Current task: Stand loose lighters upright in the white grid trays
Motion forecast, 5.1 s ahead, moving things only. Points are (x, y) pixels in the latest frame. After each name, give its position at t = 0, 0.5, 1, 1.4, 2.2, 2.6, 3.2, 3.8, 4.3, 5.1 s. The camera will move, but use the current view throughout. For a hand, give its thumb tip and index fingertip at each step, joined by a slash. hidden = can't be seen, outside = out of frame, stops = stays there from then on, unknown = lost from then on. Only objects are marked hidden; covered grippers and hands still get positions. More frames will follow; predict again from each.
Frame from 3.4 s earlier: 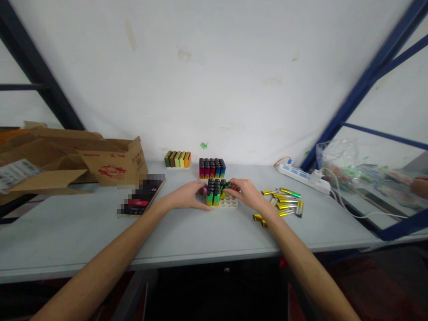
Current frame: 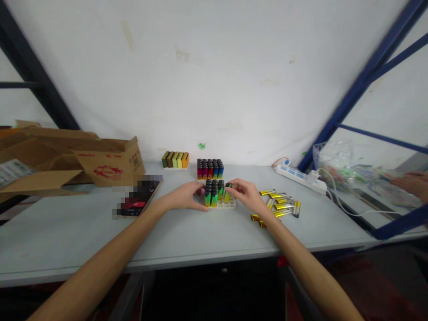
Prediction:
silver and gold lighter: (296, 208) (296, 208) (296, 208) (296, 209) (265, 178) (238, 171) (240, 180) (235, 186) (223, 197) (221, 197)
right hand: (227, 189)/(227, 187) (222, 195)/(223, 194) (236, 194)/(239, 196) (294, 202)/(299, 200) (256, 181)/(257, 182) (233, 171)/(231, 173) (233, 175)/(240, 188) (232, 182)/(232, 183) (223, 198)/(226, 196) (222, 200)/(231, 200)

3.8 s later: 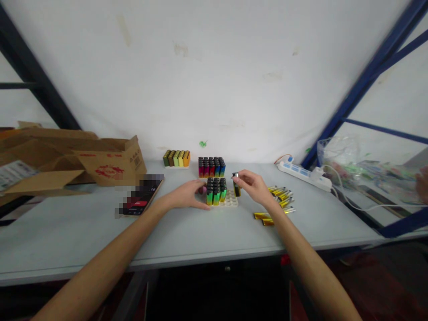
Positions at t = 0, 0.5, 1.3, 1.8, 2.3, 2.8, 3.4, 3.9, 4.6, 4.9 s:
silver and gold lighter: (237, 185) (225, 196) stops
silver and gold lighter: (261, 216) (261, 216) (261, 216) (262, 212) (255, 186) (242, 176) (246, 178) (239, 181) (229, 185) (228, 184)
right hand: (234, 180)/(234, 182) (225, 197)/(228, 195) (224, 198)/(233, 199) (260, 214)/(257, 210) (251, 190)/(250, 186) (239, 170)/(236, 174) (238, 173)/(246, 186) unknown

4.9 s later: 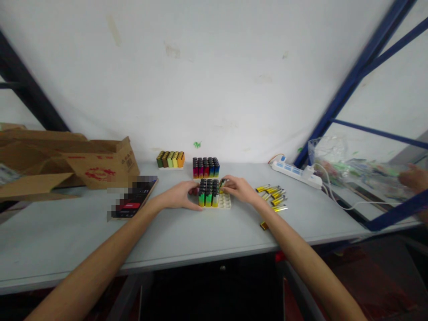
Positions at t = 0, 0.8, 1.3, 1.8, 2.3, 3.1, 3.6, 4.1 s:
silver and gold lighter: (264, 226) (267, 220) (255, 197) (238, 168) (239, 174) (235, 176) (224, 188) (222, 189)
right hand: (221, 188)/(220, 184) (270, 220)/(262, 213) (256, 202)/(254, 198) (236, 165)/(237, 167) (234, 169)/(238, 181) (232, 174)/(232, 175) (224, 186)/(228, 187) (220, 189)/(226, 190)

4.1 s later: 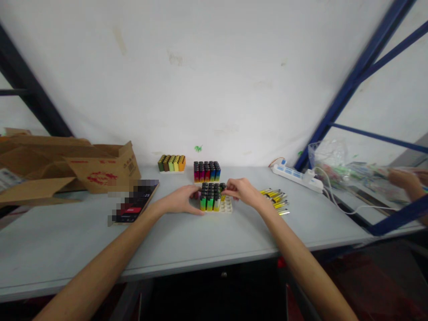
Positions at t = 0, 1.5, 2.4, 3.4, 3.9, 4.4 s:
silver and gold lighter: (284, 212) (251, 178) (239, 183) (232, 192) (225, 195) (224, 195)
right hand: (221, 193)/(227, 194) (247, 179)/(246, 174) (234, 178)/(239, 191) (230, 189)/(230, 188) (225, 193)/(228, 192) (222, 199)/(226, 198)

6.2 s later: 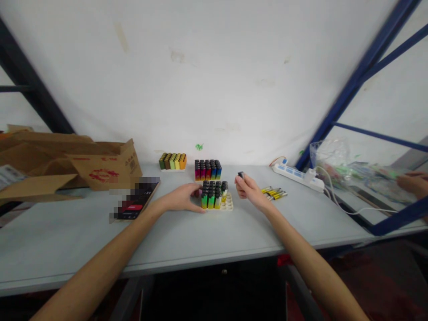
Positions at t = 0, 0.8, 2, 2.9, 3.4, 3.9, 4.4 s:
silver and gold lighter: (241, 179) (241, 182) (224, 198) stops
silver and gold lighter: (268, 200) (268, 200) (268, 200) (261, 194) (239, 179) (245, 184) (247, 184)
right hand: (237, 177)/(237, 185) (238, 179)/(235, 184) (222, 201)/(230, 201) (259, 199)/(259, 196) (240, 180)/(237, 174) (243, 178)/(236, 184) (240, 179)/(249, 193)

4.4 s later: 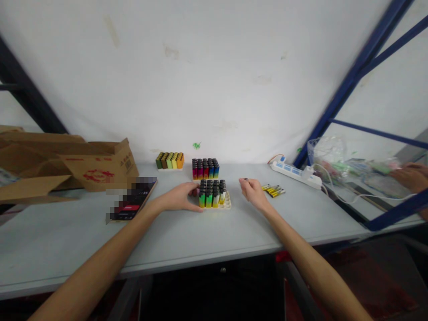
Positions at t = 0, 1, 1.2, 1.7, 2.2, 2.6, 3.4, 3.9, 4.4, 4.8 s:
silver and gold lighter: (245, 183) (228, 195) (225, 199) stops
silver and gold lighter: (248, 191) (248, 191) (248, 191) (248, 191) (248, 191) (239, 191) stops
silver and gold lighter: (263, 188) (263, 188) (263, 188) (263, 188) (263, 188) (248, 191) (246, 190) (246, 190) hidden hidden
silver and gold lighter: (273, 189) (273, 189) (273, 189) (273, 189) (262, 192) (253, 194) (246, 195) stops
silver and gold lighter: (278, 193) (278, 193) (278, 193) (278, 193) hidden hidden (264, 185) (250, 174) (245, 183) (246, 185)
right hand: (238, 178)/(247, 191) (231, 190)/(229, 187) (228, 195)/(228, 193) (221, 203)/(227, 202) (267, 191)/(265, 180) (247, 200)/(246, 185) (263, 191)/(261, 181) (249, 175)/(245, 173) (239, 180)/(248, 192) (241, 182)/(249, 194)

